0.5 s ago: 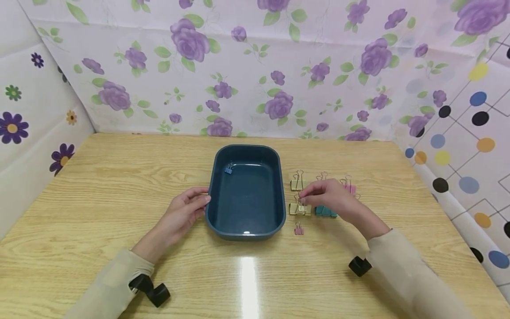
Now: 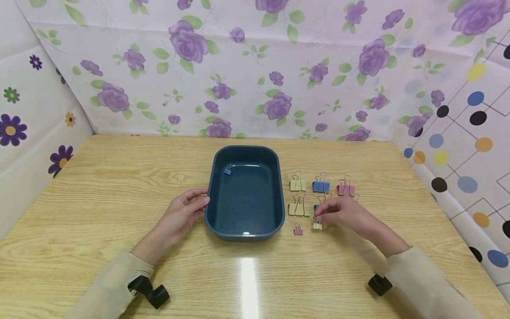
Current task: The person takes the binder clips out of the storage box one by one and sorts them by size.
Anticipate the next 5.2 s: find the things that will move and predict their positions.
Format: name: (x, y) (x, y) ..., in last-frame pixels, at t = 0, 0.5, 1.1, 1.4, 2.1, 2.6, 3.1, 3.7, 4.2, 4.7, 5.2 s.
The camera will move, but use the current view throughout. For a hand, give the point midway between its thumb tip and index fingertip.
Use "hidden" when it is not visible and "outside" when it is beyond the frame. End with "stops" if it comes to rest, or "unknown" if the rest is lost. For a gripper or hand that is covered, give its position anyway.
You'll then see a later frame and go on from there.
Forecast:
small yellow binder clip: (317, 225) (327, 231) stops
right hand: (312, 216) (321, 222) (322, 216) (323, 205) (302, 162) (272, 130) (241, 139) (230, 154) (228, 161) (226, 166) (226, 166)

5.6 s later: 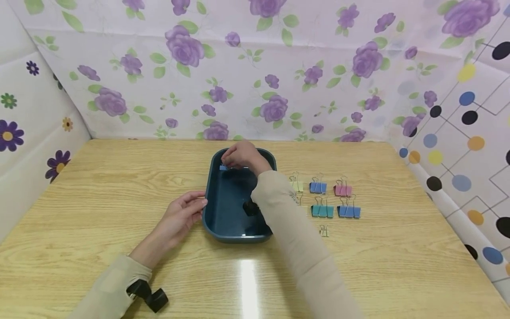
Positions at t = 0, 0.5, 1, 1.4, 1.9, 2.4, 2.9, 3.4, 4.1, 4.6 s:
small blue binder clip: (224, 167) (227, 160) (239, 154) (259, 168) (276, 187) (303, 203) (322, 214) (344, 227) (354, 230) (354, 229)
right hand: (221, 161) (222, 153) (234, 148) (253, 161) (272, 179) (297, 196) (316, 207) (337, 218) (347, 223) (349, 222)

